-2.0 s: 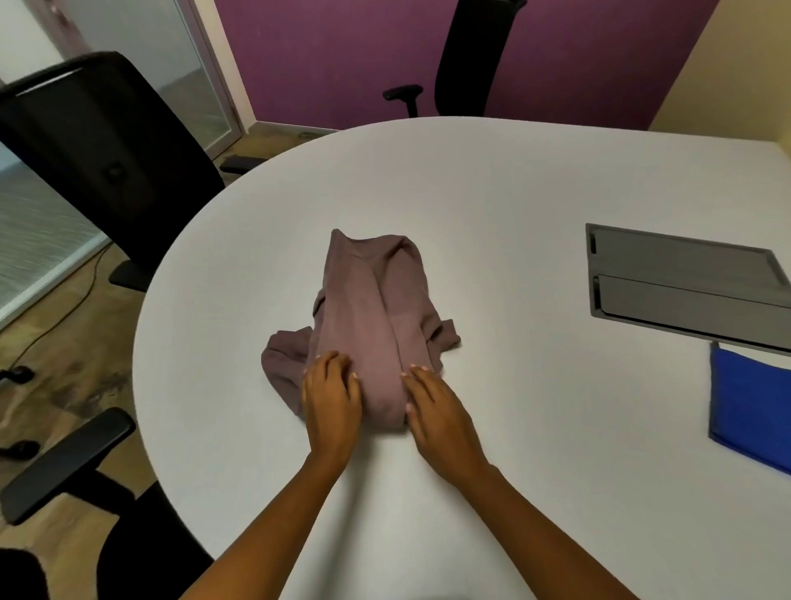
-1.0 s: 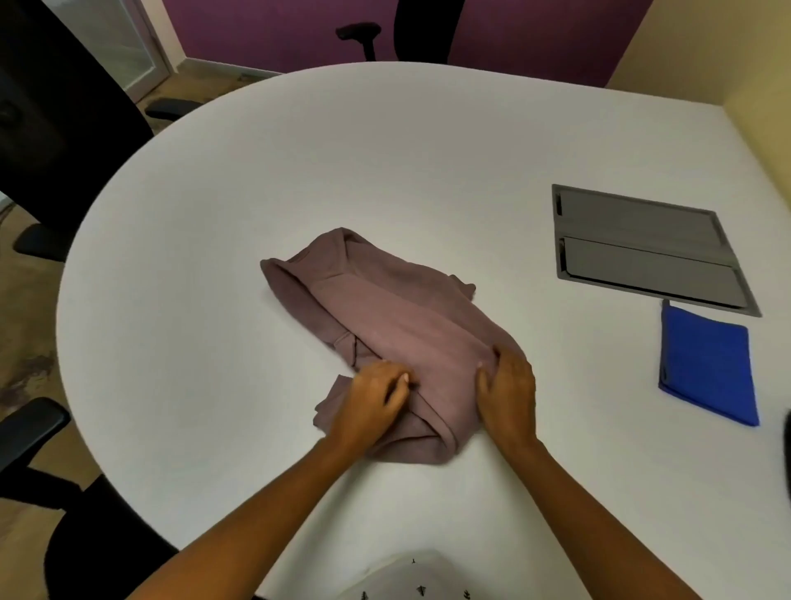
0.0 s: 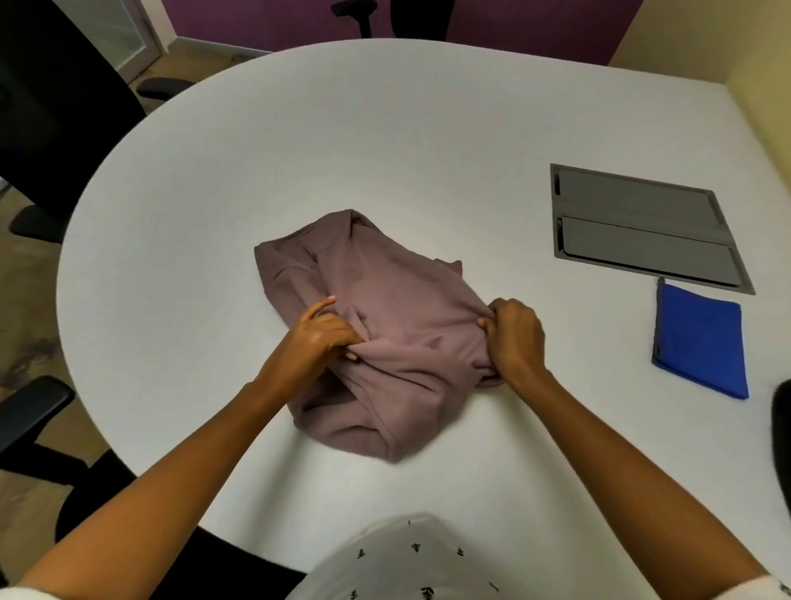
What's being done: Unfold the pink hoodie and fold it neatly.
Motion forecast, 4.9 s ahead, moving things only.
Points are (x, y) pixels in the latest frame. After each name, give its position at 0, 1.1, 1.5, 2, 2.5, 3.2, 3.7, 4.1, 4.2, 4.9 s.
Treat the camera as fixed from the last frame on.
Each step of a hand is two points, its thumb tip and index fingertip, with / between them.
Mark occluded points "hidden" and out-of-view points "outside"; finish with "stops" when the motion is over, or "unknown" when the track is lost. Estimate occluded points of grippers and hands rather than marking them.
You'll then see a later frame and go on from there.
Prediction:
pink hoodie: (383, 332) (404, 306) (410, 306) (408, 310) (411, 341) (430, 333) (417, 317) (417, 313) (417, 313) (413, 321)
left hand: (359, 332)/(359, 339) (341, 314)/(356, 302) (373, 361)/(376, 337) (362, 375)/(368, 355) (451, 344)/(454, 324) (468, 258)/(473, 262) (490, 306)/(491, 277) (479, 387)/(493, 377) (471, 387)/(487, 375) (490, 410)/(486, 409)
right hand: (488, 314)/(496, 320) (455, 323)/(444, 302) (476, 324)/(467, 299) (433, 361)/(436, 351) (484, 426)/(502, 410) (572, 445)/(569, 440) (533, 405)/(536, 384) (536, 411)/(544, 401) (541, 422)/(551, 424) (538, 429)/(524, 394)

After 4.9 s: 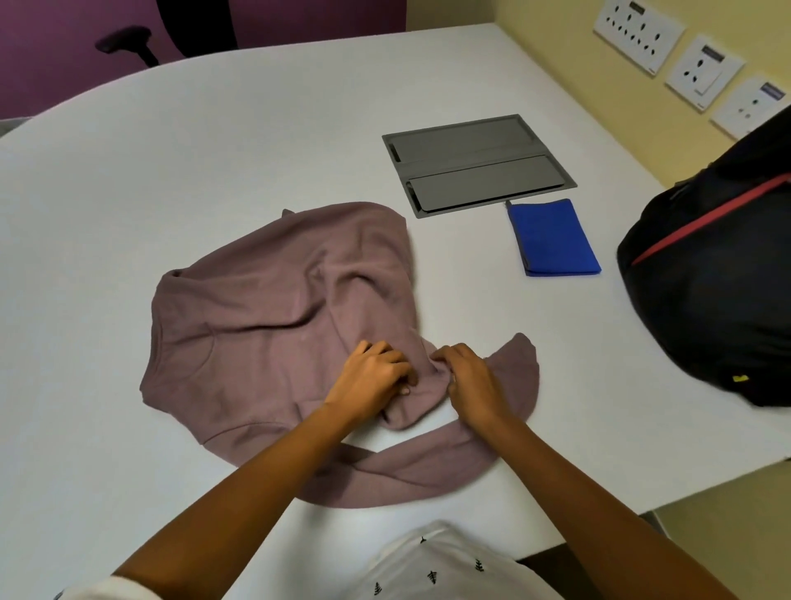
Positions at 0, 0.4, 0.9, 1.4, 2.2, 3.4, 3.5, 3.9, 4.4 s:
pink hoodie: (303, 336) (300, 335) (342, 347) (351, 348) (361, 315) (326, 341) (325, 333) (326, 337) (325, 330)
left hand: (409, 384)/(407, 384) (397, 281)/(394, 284) (404, 238)/(401, 224) (400, 233)/(401, 232) (361, 293)/(349, 267) (317, 324)/(313, 297) stops
right hand: (457, 377)/(434, 353) (435, 355)/(444, 342) (476, 351)/(486, 345) (479, 313)/(480, 317) (446, 334)/(447, 313) (368, 201)/(374, 186) (371, 162)/(374, 157) (381, 208)/(396, 188) (418, 283)/(438, 260)

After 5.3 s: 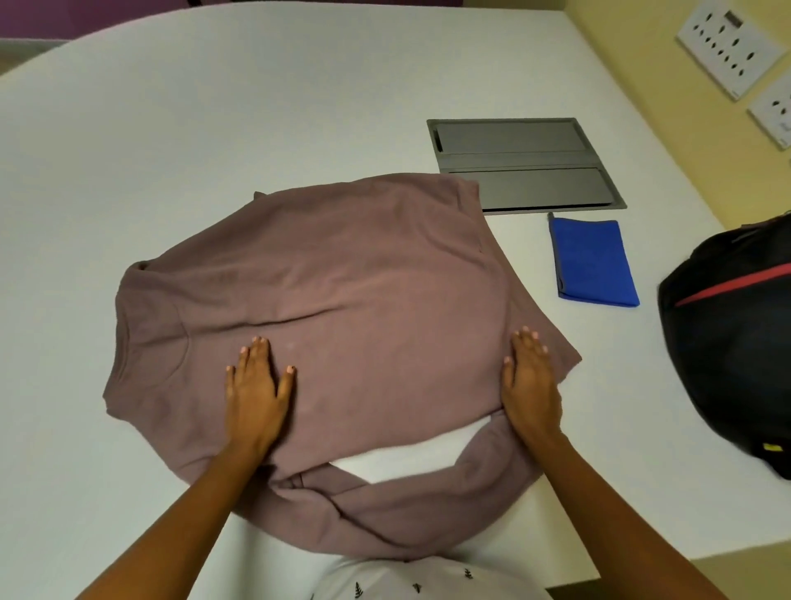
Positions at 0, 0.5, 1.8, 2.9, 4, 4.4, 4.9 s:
pink hoodie: (340, 340) (343, 345) (365, 412) (352, 375) (346, 382) (331, 348) (327, 338)
left hand: (288, 368)/(263, 342) (295, 494)/(302, 453) (301, 524)/(289, 502) (261, 553)/(258, 561) (214, 558)/(219, 551) (200, 407)/(197, 393) (304, 468)/(291, 458)
right hand: (509, 358)/(522, 339) (497, 420)/(494, 400) (398, 540)/(405, 537) (419, 563)/(407, 555) (495, 516)/(492, 513) (488, 365)/(485, 366) (443, 423)/(445, 417)

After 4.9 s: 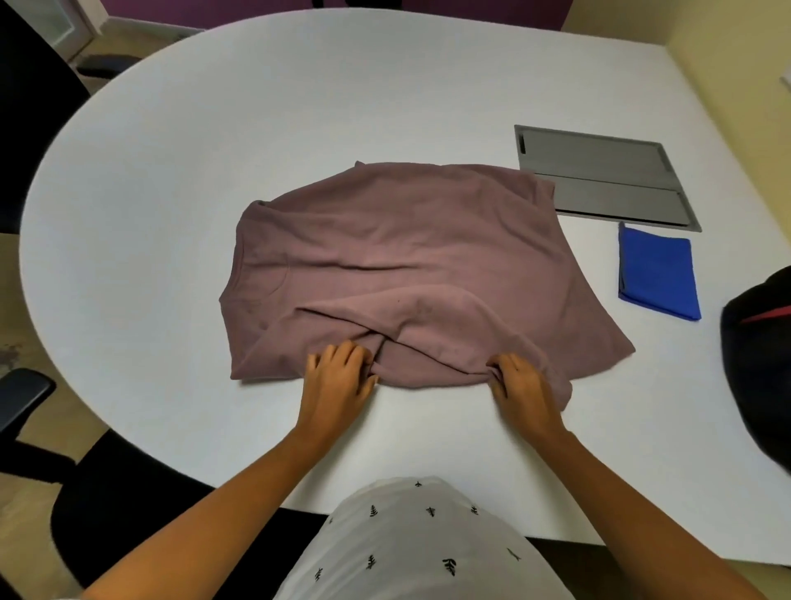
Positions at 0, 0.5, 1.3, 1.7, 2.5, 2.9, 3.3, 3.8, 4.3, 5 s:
pink hoodie: (408, 278) (420, 276) (434, 281) (441, 281) (435, 288) (430, 302) (431, 304) (422, 305) (411, 307) (402, 304)
left hand: (369, 381)/(362, 368) (335, 367)/(347, 352) (341, 376)/(322, 373) (330, 389)/(331, 371) (335, 375)/(322, 363) (313, 422)/(295, 393) (248, 384)/(237, 359) (212, 330)/(229, 322) (193, 357)/(206, 334) (361, 399)/(354, 367)
right hand: (494, 374)/(495, 371) (582, 286)/(579, 286) (563, 347)/(583, 324) (612, 318)/(615, 312) (611, 315)/(606, 309) (590, 366)/(590, 353) (435, 391)/(419, 379) (337, 401)/(333, 410) (353, 419)/(345, 417) (509, 387)/(503, 366)

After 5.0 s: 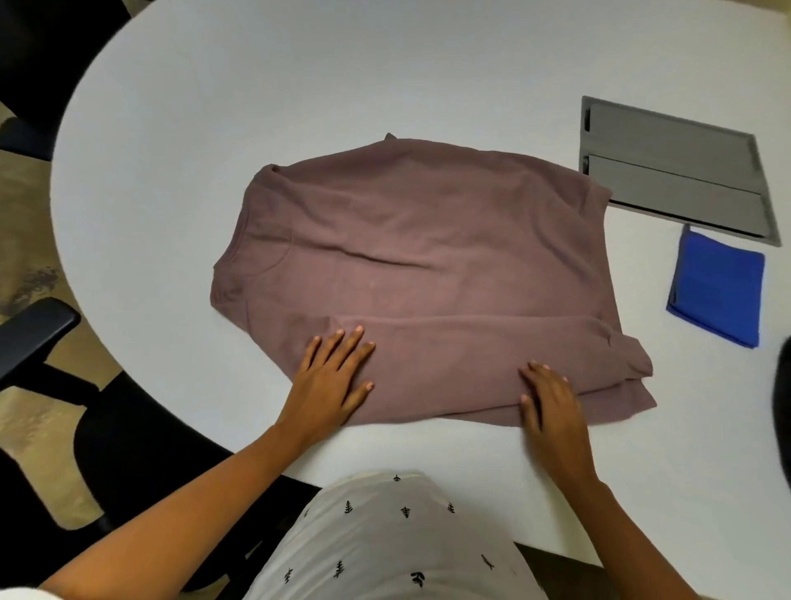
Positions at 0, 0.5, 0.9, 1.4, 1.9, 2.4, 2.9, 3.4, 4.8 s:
pink hoodie: (426, 287) (431, 285) (447, 287) (451, 296) (449, 297) (449, 289) (447, 290) (442, 288) (443, 281)
left hand: (369, 381)/(367, 346) (410, 415)/(411, 401) (399, 406)/(403, 398) (424, 411)/(427, 369) (412, 397)/(397, 358) (454, 320)/(443, 289) (481, 272)/(472, 246) (468, 278)/(464, 248) (468, 277)/(466, 248)
right hand: (527, 392)/(524, 368) (613, 360)/(644, 370) (638, 378)/(699, 369) (571, 386)/(585, 357) (587, 387)/(599, 364) (614, 332)/(624, 321) (585, 314)/(612, 288) (571, 266)/(590, 244) (560, 190)/(578, 176)

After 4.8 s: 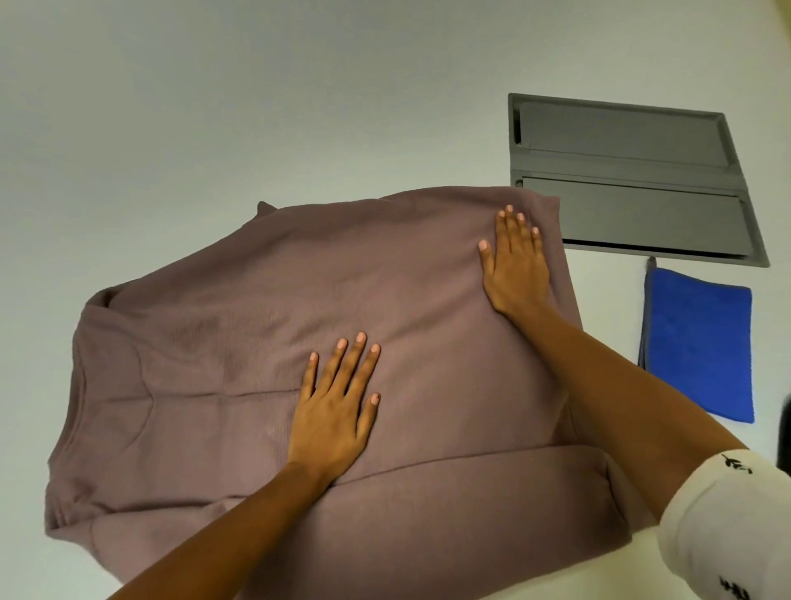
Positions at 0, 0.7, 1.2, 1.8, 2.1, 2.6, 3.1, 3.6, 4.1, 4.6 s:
pink hoodie: (346, 396) (353, 374) (358, 349) (346, 312) (351, 312) (357, 306) (365, 313) (336, 315) (337, 354) (349, 433)
left hand: (374, 393)/(370, 348) (250, 207)/(249, 204) (222, 90)/(216, 93) (295, 154)/(272, 143) (293, 180)/(289, 186) (211, 85)/(189, 82) (274, 155)/(249, 136) (199, 143)/(192, 129) (300, 297)/(279, 261) (321, 370)/(303, 328)
right hand: (485, 243)/(507, 215) (420, 242)/(426, 217) (424, 235)/(433, 200) (432, 231)/(454, 199) (436, 232)/(454, 203) (441, 233)/(460, 204) (444, 233)/(463, 201) (445, 235)/(464, 202) (436, 300)/(455, 265) (470, 378)/(489, 338)

